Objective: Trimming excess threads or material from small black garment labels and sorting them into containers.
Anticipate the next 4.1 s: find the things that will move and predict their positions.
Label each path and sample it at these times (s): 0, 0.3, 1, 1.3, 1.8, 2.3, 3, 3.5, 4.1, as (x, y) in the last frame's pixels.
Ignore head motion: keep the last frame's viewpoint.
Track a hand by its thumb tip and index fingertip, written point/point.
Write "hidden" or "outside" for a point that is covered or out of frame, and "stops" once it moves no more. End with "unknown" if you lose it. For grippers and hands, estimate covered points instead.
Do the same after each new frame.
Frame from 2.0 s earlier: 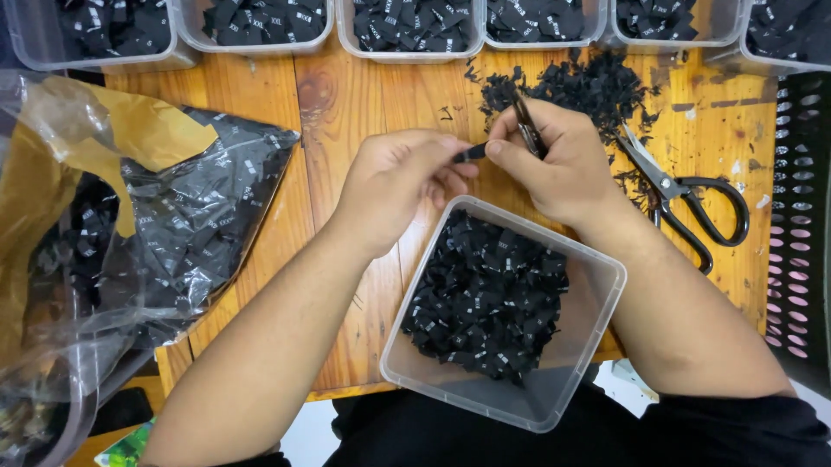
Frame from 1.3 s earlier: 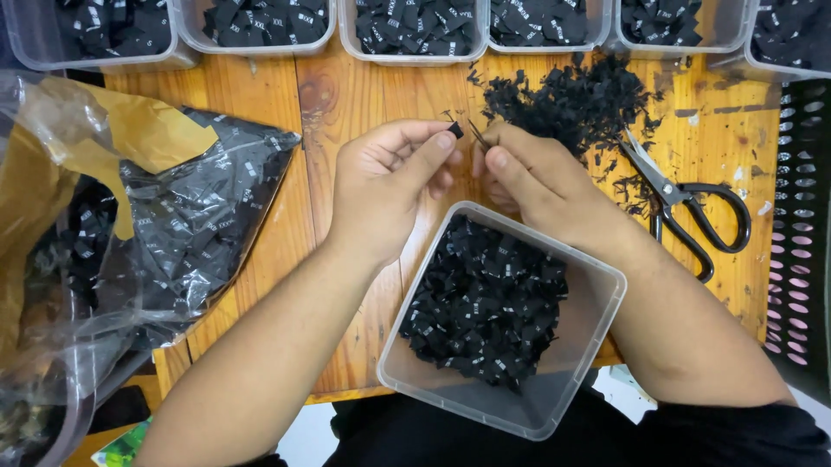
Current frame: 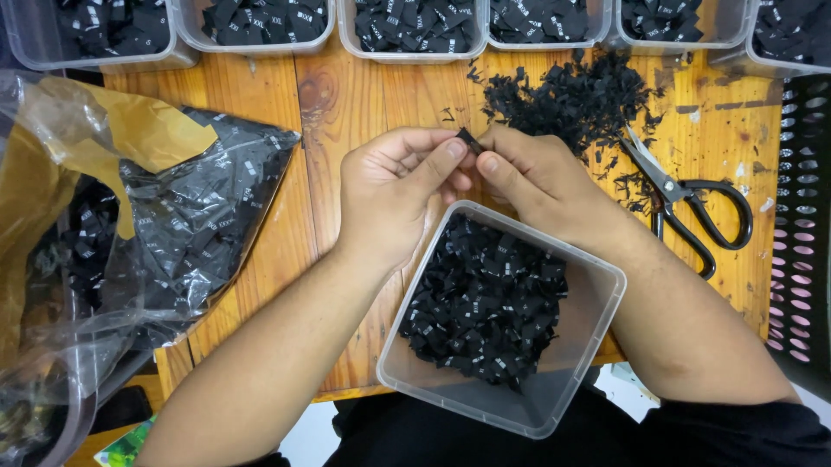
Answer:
small black thread snips: (479, 148) (478, 147) (478, 150) (477, 149) (499, 131) (526, 133) (524, 121) (513, 135) (523, 136)
small black garment label: (464, 136) (464, 136) (465, 139) (464, 140) (469, 142) (478, 150) (473, 139) (462, 154) (468, 155)
left hand: (457, 145)/(460, 136) (457, 146)/(460, 137) (460, 147)/(460, 139) (460, 148)/(460, 139) (463, 150)/(470, 131) (474, 163)/(470, 111) (470, 154)/(463, 134) (455, 162)/(449, 151) (457, 159)/(455, 152)
right hand: (488, 147)/(473, 177) (487, 145)/(473, 176) (486, 149)/(479, 182) (487, 147)/(478, 182) (506, 133)/(484, 164) (492, 143)/(487, 139) (489, 140)/(487, 138) (482, 151)/(483, 144) (481, 155)/(483, 143)

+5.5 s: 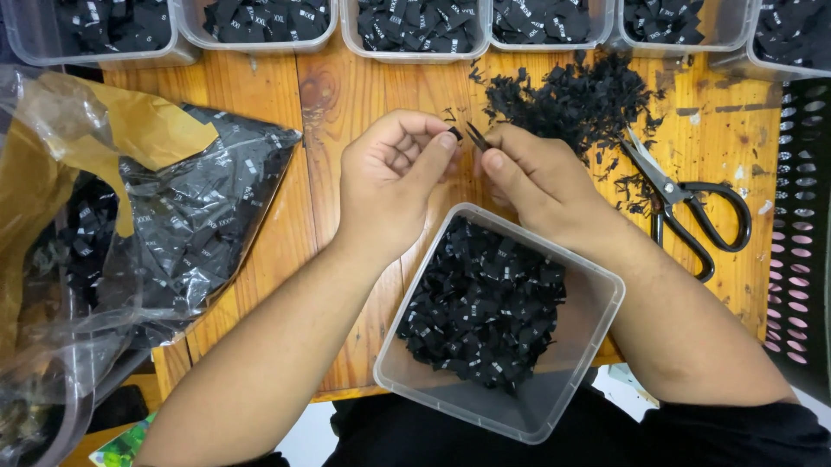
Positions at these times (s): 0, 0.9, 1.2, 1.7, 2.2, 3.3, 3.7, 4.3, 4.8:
small black thread snips: (482, 141) (477, 149) (477, 149) (476, 148) (476, 149) (478, 146) (485, 135) (530, 131) (537, 122)
small black garment label: (454, 134) (460, 136) (463, 136) (463, 137) (462, 137) (465, 137) (466, 137) (475, 147) (478, 142)
left hand: (445, 137)/(449, 129) (452, 142)/(452, 129) (455, 143)/(454, 130) (455, 142)/(455, 131) (455, 143)/(456, 132) (457, 146)/(456, 134) (456, 144)/(457, 129) (462, 151)/(475, 132) (458, 151)/(467, 131)
right hand: (493, 149)/(474, 176) (485, 149)/(478, 177) (489, 152)/(478, 180) (487, 150)/(478, 180) (488, 144)/(483, 179) (489, 145)/(481, 179) (498, 141)/(487, 171) (498, 134)/(494, 128) (498, 135)/(495, 126)

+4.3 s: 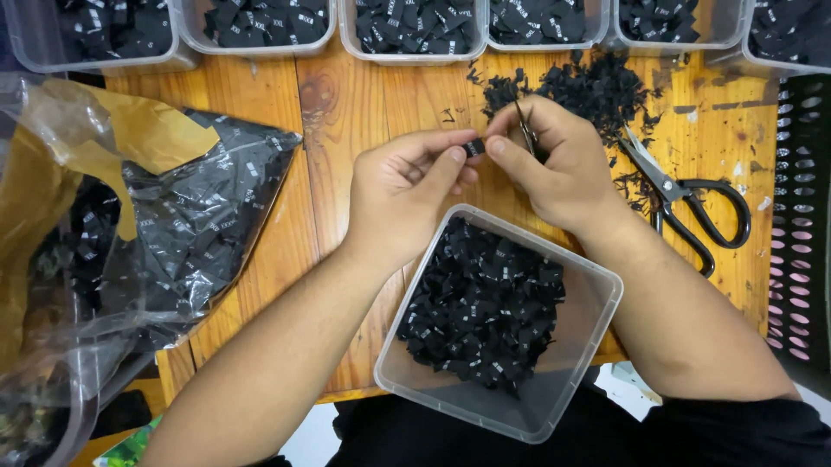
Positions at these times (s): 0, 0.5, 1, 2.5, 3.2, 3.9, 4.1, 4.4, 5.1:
small black thread snips: (528, 131) (535, 122) (529, 130) (564, 114) (514, 134) (513, 138) (503, 153) (495, 157) (551, 91)
square clear plastic tub of black labels: (499, 322) (499, 322) (499, 322) (499, 322) (513, 315) (511, 317) (512, 317) (518, 318) (507, 318)
left hand: (461, 152)/(474, 134) (457, 152)/(465, 133) (460, 154)/(463, 143) (553, 208)/(565, 199) (481, 318)/(513, 278) (501, 296)/(505, 308) (506, 286)/(517, 298) (544, 308)/(562, 300) (499, 116)/(495, 100)
right hand: (497, 134)/(492, 129) (497, 136)/(494, 127) (488, 137)/(488, 129) (548, 117)/(574, 89) (506, 146)/(515, 121) (501, 149)/(507, 122) (495, 167)/(500, 137) (486, 171)/(488, 150) (558, 108)/(529, 113)

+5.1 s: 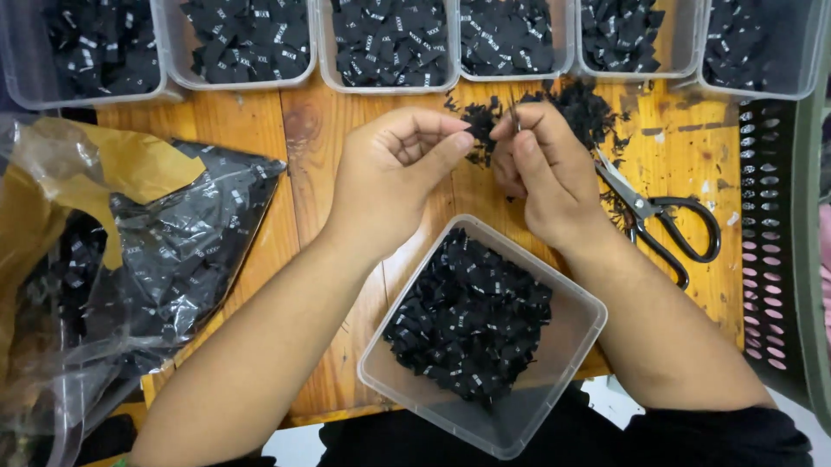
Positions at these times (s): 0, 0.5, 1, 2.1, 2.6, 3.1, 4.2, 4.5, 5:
small black thread snips: (515, 121) (491, 139) (485, 144) (483, 145) (483, 146) (482, 146) (492, 139) (487, 140) (518, 139)
small black garment label: (471, 132) (467, 126) (473, 130) (471, 133) (470, 134) (468, 132) (463, 129) (463, 129) (471, 153)
left hand: (468, 143)/(465, 129) (462, 135)/(465, 124) (466, 143)/(470, 129) (465, 143)/(467, 135) (466, 145)/(465, 135) (463, 143)/(463, 136) (459, 135)/(462, 125) (458, 135)/(462, 125) (472, 161)/(481, 125)
right hand: (522, 137)/(497, 140) (503, 160)/(471, 142) (496, 163)/(476, 152) (490, 160)/(473, 158) (491, 162)/(477, 164) (491, 160)/(476, 166) (502, 136)/(483, 161) (494, 147)/(481, 163) (491, 148)/(493, 148)

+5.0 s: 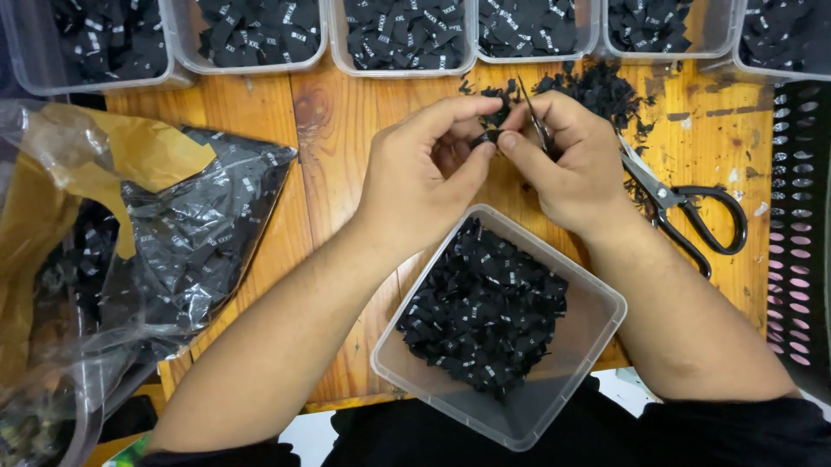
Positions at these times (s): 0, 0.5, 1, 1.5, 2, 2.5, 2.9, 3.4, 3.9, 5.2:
small black thread snips: (536, 123) (557, 98) (560, 95) (561, 95) (551, 141) (539, 151) (552, 134) (561, 142) (561, 109) (501, 133)
small black garment label: (487, 137) (508, 127) (483, 150) (480, 154) (492, 159) (487, 149) (503, 141) (512, 152) (508, 132) (487, 124)
left hand: (488, 147)/(499, 108) (501, 139)/(496, 132) (482, 156)/(452, 154) (480, 156)/(458, 149) (489, 159)/(474, 153) (490, 143)/(477, 137) (502, 145)/(499, 84) (512, 163)/(513, 102) (501, 146)/(506, 120) (478, 122)/(484, 117)
right hand: (508, 133)/(510, 132) (525, 122)/(529, 127) (533, 117)/(526, 106) (533, 119)/(527, 107) (516, 156)/(509, 151) (501, 162)/(511, 156) (516, 142)/(515, 131) (526, 149)/(524, 152) (516, 129)/(517, 137) (515, 133)/(501, 153)

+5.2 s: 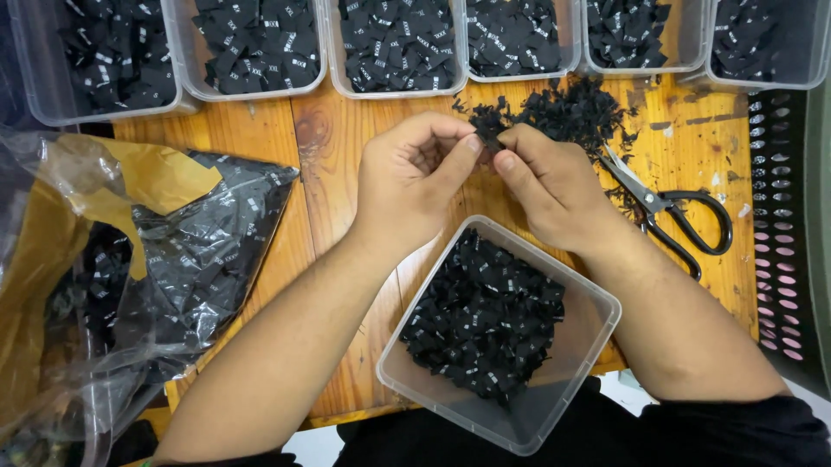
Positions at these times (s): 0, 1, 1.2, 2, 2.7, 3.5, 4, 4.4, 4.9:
small black thread snips: (493, 147) (492, 146) (493, 145) (490, 143) (482, 148) (507, 129) (530, 127) (535, 131) (535, 120)
small black garment label: (480, 139) (480, 139) (480, 137) (479, 138) (473, 140) (481, 143) (489, 144) (493, 149) (494, 150)
left hand: (472, 137)/(477, 132) (473, 140)/(481, 140) (472, 139)/(480, 141) (472, 138)/(480, 140) (468, 147)/(478, 149) (472, 147)/(483, 148) (472, 150)/(484, 123) (483, 154)/(489, 130) (478, 153)/(492, 129)
right hand: (507, 146)/(494, 165) (502, 146)/(494, 166) (500, 151)/(494, 170) (498, 149)/(493, 170) (495, 154)/(485, 183) (514, 133)/(499, 170) (510, 137)/(501, 142) (506, 151)/(504, 148) (510, 146)/(508, 147)

